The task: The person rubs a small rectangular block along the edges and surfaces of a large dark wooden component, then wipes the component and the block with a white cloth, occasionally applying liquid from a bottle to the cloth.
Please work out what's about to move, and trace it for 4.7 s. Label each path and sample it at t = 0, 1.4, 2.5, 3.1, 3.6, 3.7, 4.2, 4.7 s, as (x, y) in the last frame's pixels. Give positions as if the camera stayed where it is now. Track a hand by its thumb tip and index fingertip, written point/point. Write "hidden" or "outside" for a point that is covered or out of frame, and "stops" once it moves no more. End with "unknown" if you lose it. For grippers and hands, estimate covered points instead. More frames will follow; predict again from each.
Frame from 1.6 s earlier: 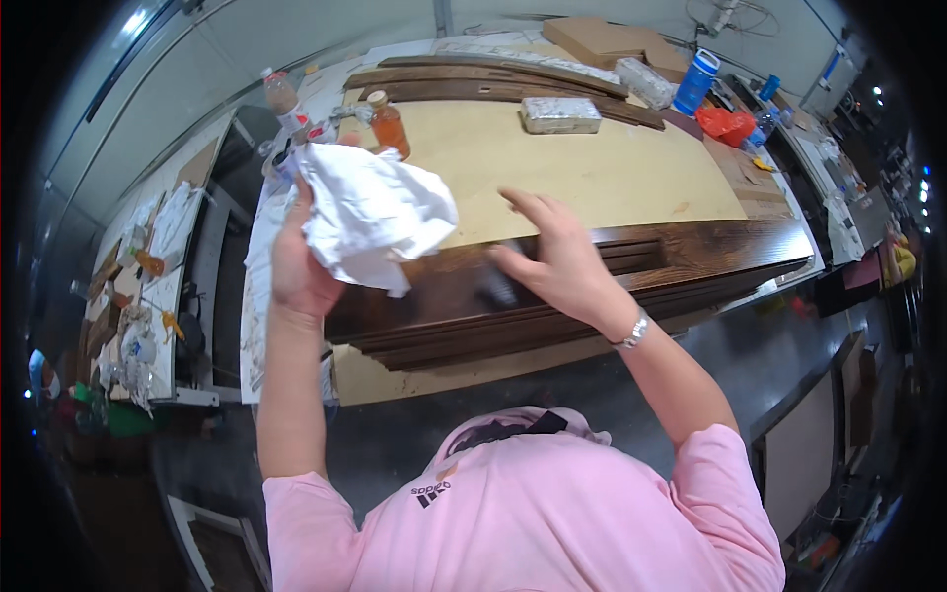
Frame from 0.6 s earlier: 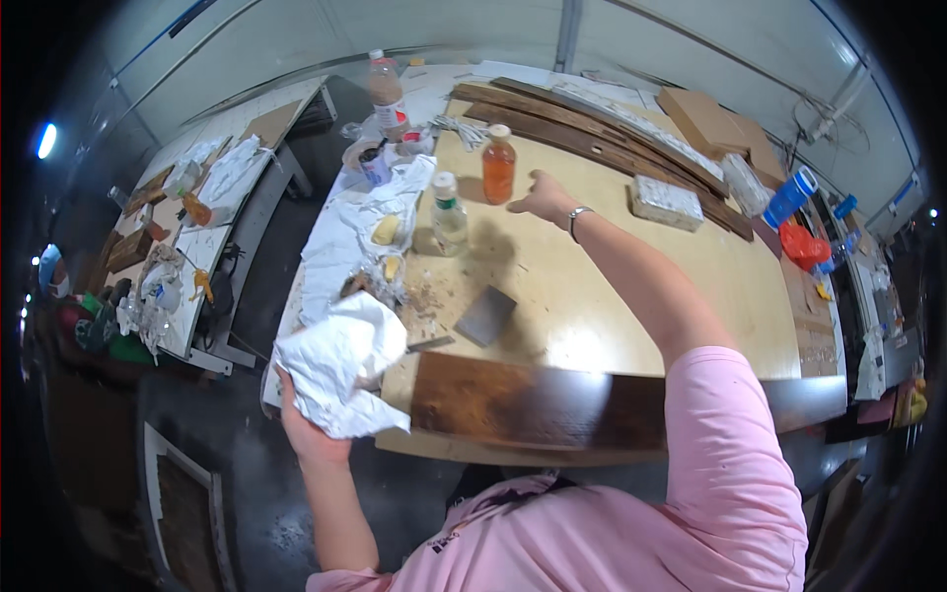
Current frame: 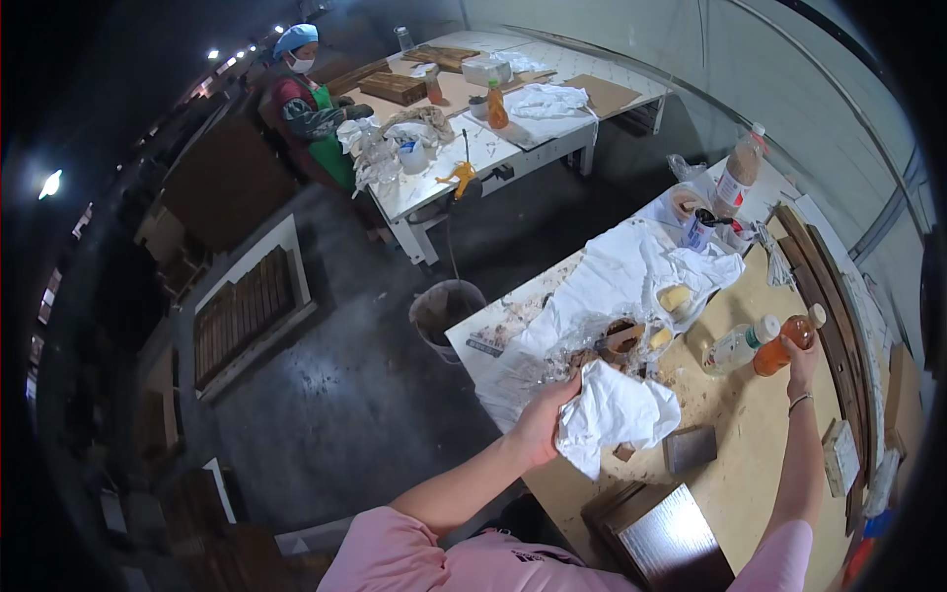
white cloth: (614, 414) (673, 403) (715, 532) (640, 525) (714, 554) (699, 513) outside outside
bottle of orange liquid: (786, 343) (737, 409) (779, 396) stops
left hand: (575, 375)/(602, 375) (658, 372)/(674, 366) (677, 583)/(706, 568) (644, 535)/(665, 508) (693, 569)/(724, 562) (686, 531)/(710, 522) outside outside
right hand: (786, 338)/(804, 321) (733, 439)/(749, 392) outside/(765, 577) outside outside outside outside unknown

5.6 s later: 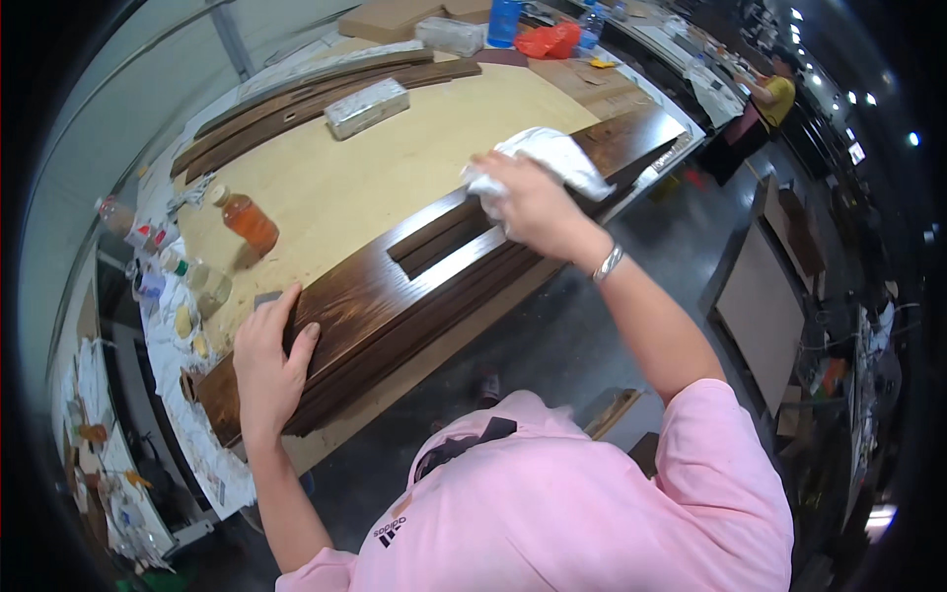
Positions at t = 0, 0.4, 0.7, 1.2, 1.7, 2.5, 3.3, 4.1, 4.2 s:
white cloth: (545, 166) (604, 137) (572, 159) (613, 157) (614, 156) (601, 171) (604, 174) (385, 132) (375, 142)
left hand: (312, 328)/(294, 289) (309, 326)/(293, 287) (310, 323)/(295, 284) (308, 320)/(293, 283) (309, 320)/(294, 283) (310, 321)/(293, 284) (302, 326)/(288, 290) (352, 162)/(345, 144) (333, 161)/(333, 160)
right hand: (502, 197)/(476, 166) (565, 164)/(549, 148) (539, 192)/(539, 178) (547, 195)/(552, 157) (550, 196)/(554, 158) (559, 176)/(561, 165) (550, 207)/(555, 204) (378, 76)/(367, 86) (369, 75)/(362, 82)

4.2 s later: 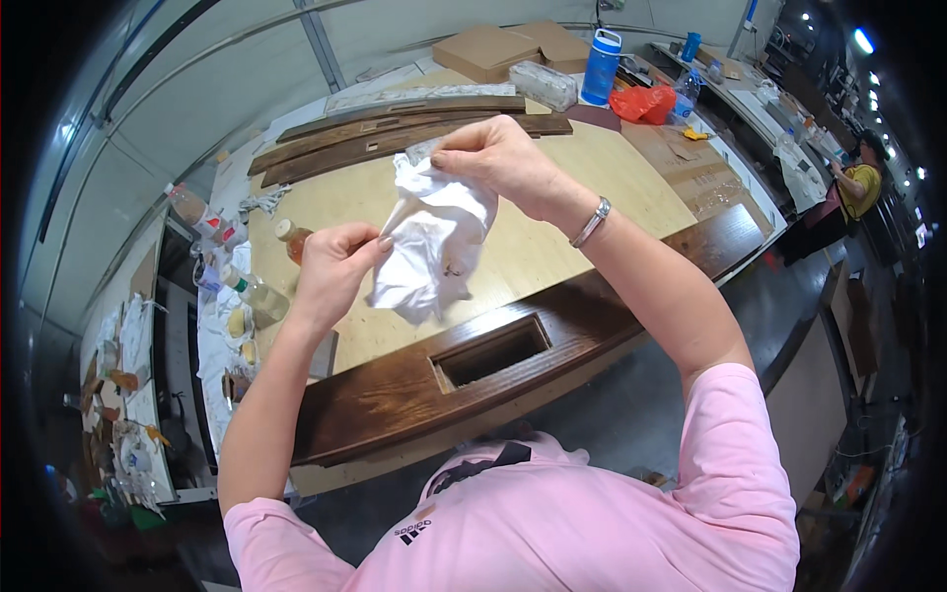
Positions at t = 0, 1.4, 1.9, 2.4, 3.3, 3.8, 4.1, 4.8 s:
white cloth: (432, 237) (437, 232) (441, 253) (480, 256) (487, 258) (485, 259) (501, 235) (620, 335)
bottle of orange liquid: (296, 243) (296, 243) (296, 243) (312, 248) (411, 255) (411, 259) (386, 261) (324, 283)
left hand: (388, 249)/(390, 243) (404, 243)/(408, 217) (377, 264)/(386, 266) (329, 254)/(314, 231) (429, 279)/(431, 238) (421, 280)/(424, 237) (403, 280)/(404, 237) (315, 288)/(314, 256)
right hand: (429, 164)/(424, 168) (426, 193)/(412, 191) (455, 219)/(446, 203) (487, 209)/(482, 207) (496, 214)/(488, 216) (494, 216)/(486, 217) (524, 191)/(514, 187) (538, 343)/(550, 307)

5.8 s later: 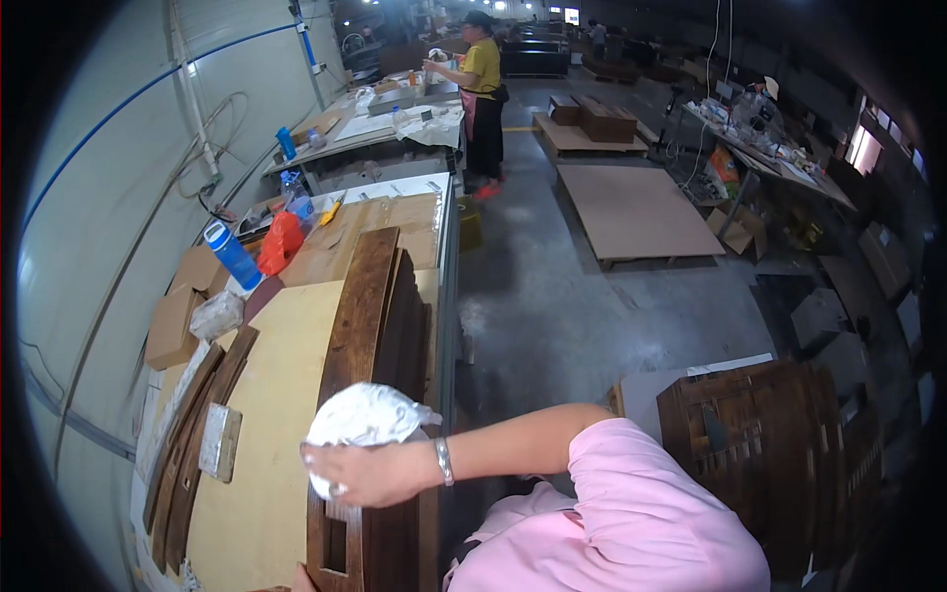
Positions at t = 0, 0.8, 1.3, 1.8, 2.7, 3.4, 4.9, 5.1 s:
white cloth: (363, 426) (363, 375) (352, 439) (349, 423) (407, 257) (409, 263) (416, 237) (380, 312)
long dark wooden component with rectangular slot: (340, 518) (330, 501) (333, 489) (340, 485) (337, 515) (334, 514) (330, 531) (330, 531)
left hand: outside/(299, 567) outside/(294, 586) outside/(293, 565) stops
right hand: (343, 492)/(319, 462) (351, 455)/(323, 431) (342, 532)/(310, 507) (348, 513)/(318, 492) (371, 237)/(380, 239) (353, 289)/(357, 271) (382, 211)/(389, 210) (362, 388)/(343, 379)

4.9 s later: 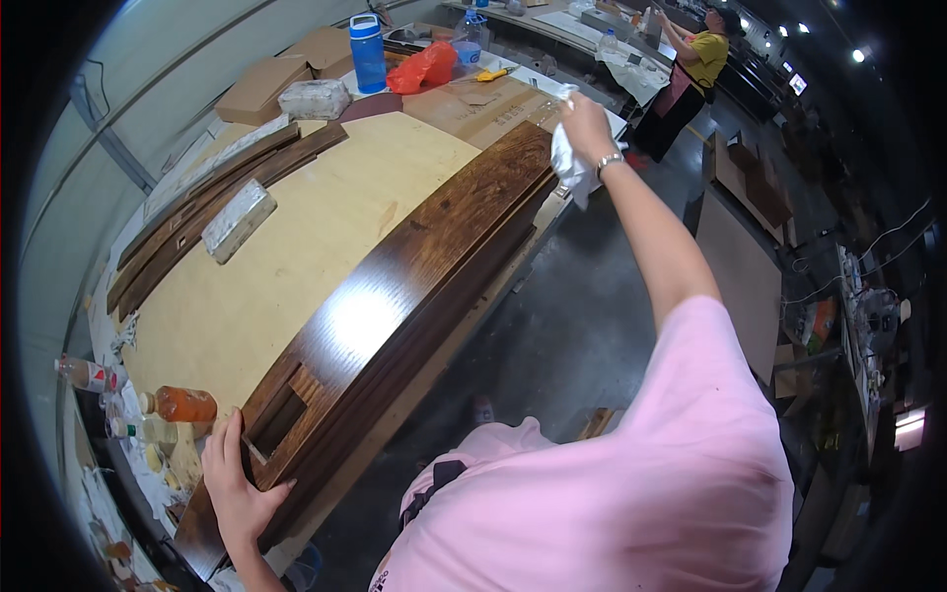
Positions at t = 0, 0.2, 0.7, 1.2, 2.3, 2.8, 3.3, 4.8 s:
white cloth: (574, 160) (502, 213) (440, 290) (470, 301) (334, 351) (347, 321) (269, 495) (490, 189)
long dark wooden component with rectangular slot: (289, 403) (287, 403) (284, 405) (286, 405) (367, 320) (384, 295) (296, 406) (393, 249)
left hand: (285, 489)/(232, 413) (282, 486)/(233, 412) (278, 486)/(232, 409) (278, 483)/(233, 409) (317, 337)/(297, 277) (439, 366)/(396, 299) (250, 495)/(234, 482) (529, 232)/(535, 161)
right hand: (561, 111)/(566, 114) (424, 276)/(412, 253) (382, 350)/(361, 317) (428, 296)/(419, 267) (514, 214)/(471, 146) (507, 225)/(464, 172) (516, 220)/(470, 168) (544, 199)/(508, 139)

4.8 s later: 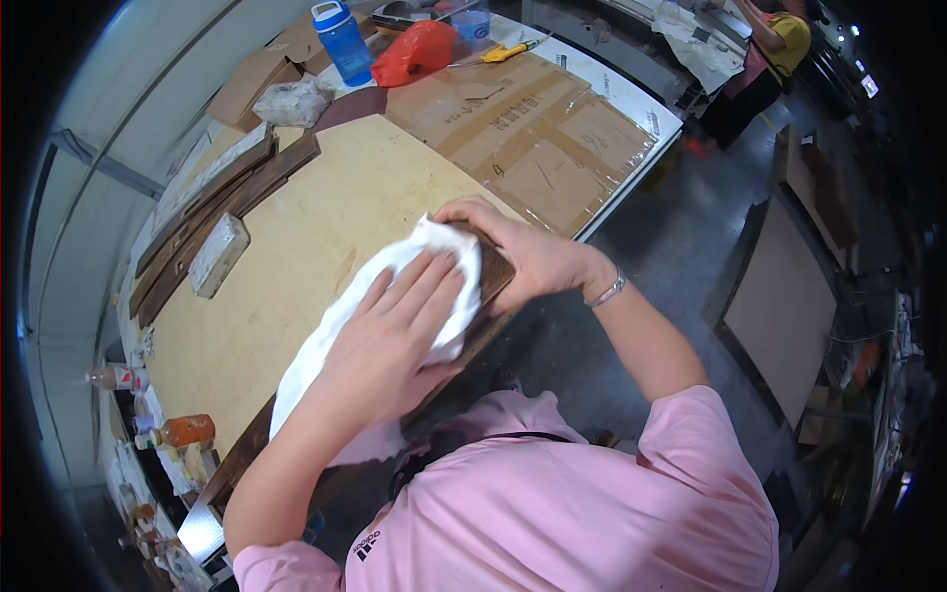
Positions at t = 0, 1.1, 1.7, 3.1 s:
white cloth: (385, 326) (313, 461) (166, 517) hidden
long dark wooden component with rectangular slot: (259, 437) (229, 491) (387, 386) (237, 501)
small gray rectangular sanding block: (213, 464) (213, 464) (213, 464) (185, 502)
left hand: (446, 373)/(460, 273) (280, 447)/(266, 412) (154, 497)/(152, 485) (219, 524)/(181, 477)
right hand: (485, 313)/(436, 219) (539, 288)/(483, 208) (641, 236)/(620, 225) (248, 546)/(198, 460)

